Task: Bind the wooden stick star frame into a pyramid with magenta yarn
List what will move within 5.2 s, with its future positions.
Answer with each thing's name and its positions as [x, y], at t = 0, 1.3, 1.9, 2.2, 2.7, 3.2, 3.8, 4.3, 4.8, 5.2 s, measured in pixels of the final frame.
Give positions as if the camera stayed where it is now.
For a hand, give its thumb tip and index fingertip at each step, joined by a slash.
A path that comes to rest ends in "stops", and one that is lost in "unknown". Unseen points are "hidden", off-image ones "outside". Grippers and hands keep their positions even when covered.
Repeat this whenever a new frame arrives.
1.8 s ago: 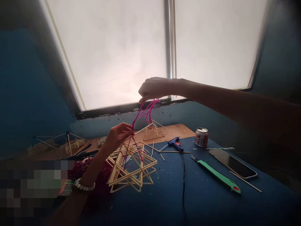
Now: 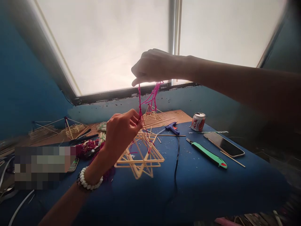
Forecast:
wooden stick star frame: [140, 154] [146, 149] [147, 145] [153, 151] [141, 145] [137, 151] [134, 155] [140, 173] [128, 149] [149, 158]
magenta yarn strands: [140, 102] [136, 94] [140, 97] [142, 100] [142, 101] [142, 102] [122, 104] [122, 108] [134, 101] [136, 101]
left hand: [142, 121]/[138, 123] [138, 112]/[129, 119] [138, 111]/[147, 116] [147, 115]/[142, 119] [142, 117]/[153, 120] [143, 125]/[143, 125] [122, 124]/[108, 127] [124, 128]/[114, 132] [135, 121]/[140, 125] [133, 126]/[136, 129]
right hand: [133, 84]/[150, 75] [131, 81]/[145, 77] [135, 81]/[151, 73] [136, 86]/[152, 78] [136, 89]/[152, 78] [138, 88]/[152, 81] [122, 88]/[137, 77] [117, 92]/[134, 81] [131, 87]/[148, 77] [134, 86]/[150, 79]

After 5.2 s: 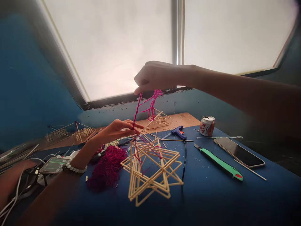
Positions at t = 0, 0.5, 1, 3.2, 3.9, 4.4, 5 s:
wooden stick star frame: [151, 167] [133, 162] [140, 168] [160, 154] [155, 186] [116, 177] [145, 152]
magenta yarn strands: [138, 108] [129, 113] [124, 109] [141, 111] [129, 115] [121, 118] [135, 112]
left hand: [136, 133]/[139, 136] [127, 130]/[122, 137] [131, 130]/[129, 134] [145, 135]/[147, 131] [134, 140]/[129, 142] [127, 146]/[106, 153] [141, 135]/[144, 137]
right hand: [136, 94]/[152, 86] [125, 99]/[137, 92] [116, 92]/[134, 85] [121, 87]/[139, 85] [119, 93]/[141, 89] [105, 92]/[130, 89] [122, 92]/[146, 85]

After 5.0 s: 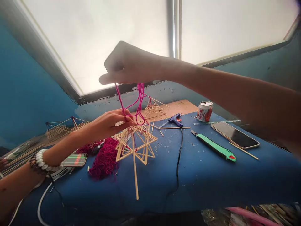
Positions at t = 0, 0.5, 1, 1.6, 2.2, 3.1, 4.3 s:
wooden stick star frame: [135, 143] [140, 165] [143, 137] [142, 132] [135, 133] [132, 136] [142, 143]
magenta yarn strands: [121, 102] [125, 98] [140, 96] [156, 86] [146, 82] [137, 101] [147, 112]
left hand: [132, 126]/[136, 128] [127, 126]/[125, 129] [140, 112]/[137, 120] [140, 109]/[144, 118] [132, 103]/[136, 113] [131, 104]/[136, 111] [147, 121]/[143, 124]
right hand: [101, 80]/[127, 69] [119, 71]/[139, 71] [132, 81]/[151, 73] [175, 40]/[175, 69] [161, 56]/[154, 44] [140, 98]/[145, 101] [146, 110]/[154, 111]

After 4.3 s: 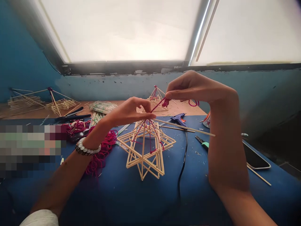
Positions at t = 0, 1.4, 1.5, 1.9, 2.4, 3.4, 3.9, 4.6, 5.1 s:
wooden stick star frame: [146, 146] [147, 139] [148, 138] [168, 136] [154, 134] [154, 141] [158, 145] [163, 168] [156, 152]
magenta yarn strands: [162, 102] [150, 92] [150, 89] [160, 77] [163, 72] [166, 74] [171, 71] [157, 102] [158, 95]
left hand: [158, 116]/[150, 118] [144, 169]/[135, 158] [142, 167]/[130, 156] [152, 151]/[150, 144] [142, 142]/[147, 140] [139, 143]/[140, 145] unknown
right hand: [165, 99]/[172, 103] [157, 78]/[159, 92] [159, 76]/[157, 90] [170, 63]/[163, 75] [168, 55]/[170, 69] [170, 50]/[181, 77] [175, 49]/[184, 75] [153, 90]/[162, 102] [157, 83]/[162, 92]

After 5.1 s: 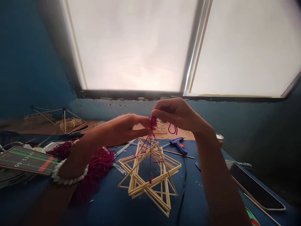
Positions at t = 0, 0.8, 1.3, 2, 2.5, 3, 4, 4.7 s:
wooden stick star frame: [150, 173] [153, 172] [164, 177] [157, 165] [144, 160] [160, 179] [157, 149] [150, 143]
magenta yarn strands: [153, 122] [157, 111] [159, 114] [159, 108] [159, 109] [175, 120] [162, 104] [156, 105]
left hand: [155, 135]/[158, 134] [157, 129]/[147, 133] unknown
right hand: [152, 115]/[156, 121] [157, 102]/[161, 111] [157, 103]/[161, 113] [162, 99]/[165, 111] [163, 102]/[170, 112] [184, 117]/[183, 124] [168, 98]/[168, 105] [163, 98]/[163, 104]

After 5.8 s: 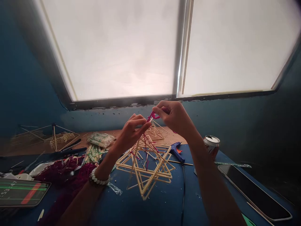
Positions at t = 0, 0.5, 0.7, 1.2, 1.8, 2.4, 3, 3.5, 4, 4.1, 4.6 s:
wooden stick star frame: [146, 165] [136, 161] [138, 163] [130, 169] [134, 164] [134, 162] [135, 162] [137, 165] [138, 164] [137, 163] [137, 167]
magenta yarn strands: [152, 116] [174, 107] [175, 116] [142, 132] [138, 140] [136, 136] [137, 140] [138, 140] [139, 138] [138, 137] [138, 140]
left hand: [152, 124]/[148, 132] [146, 125]/[140, 133] [144, 125]/[137, 132] [142, 132]/[138, 135] [140, 142]/[138, 143] unknown
right hand: [152, 109]/[155, 116] [198, 85]/[194, 88] [237, 77]/[235, 68] [137, 129]/[142, 134] [137, 135]/[140, 139] [134, 130]/[140, 134] [134, 135]/[140, 139] [135, 133]/[141, 137] stops

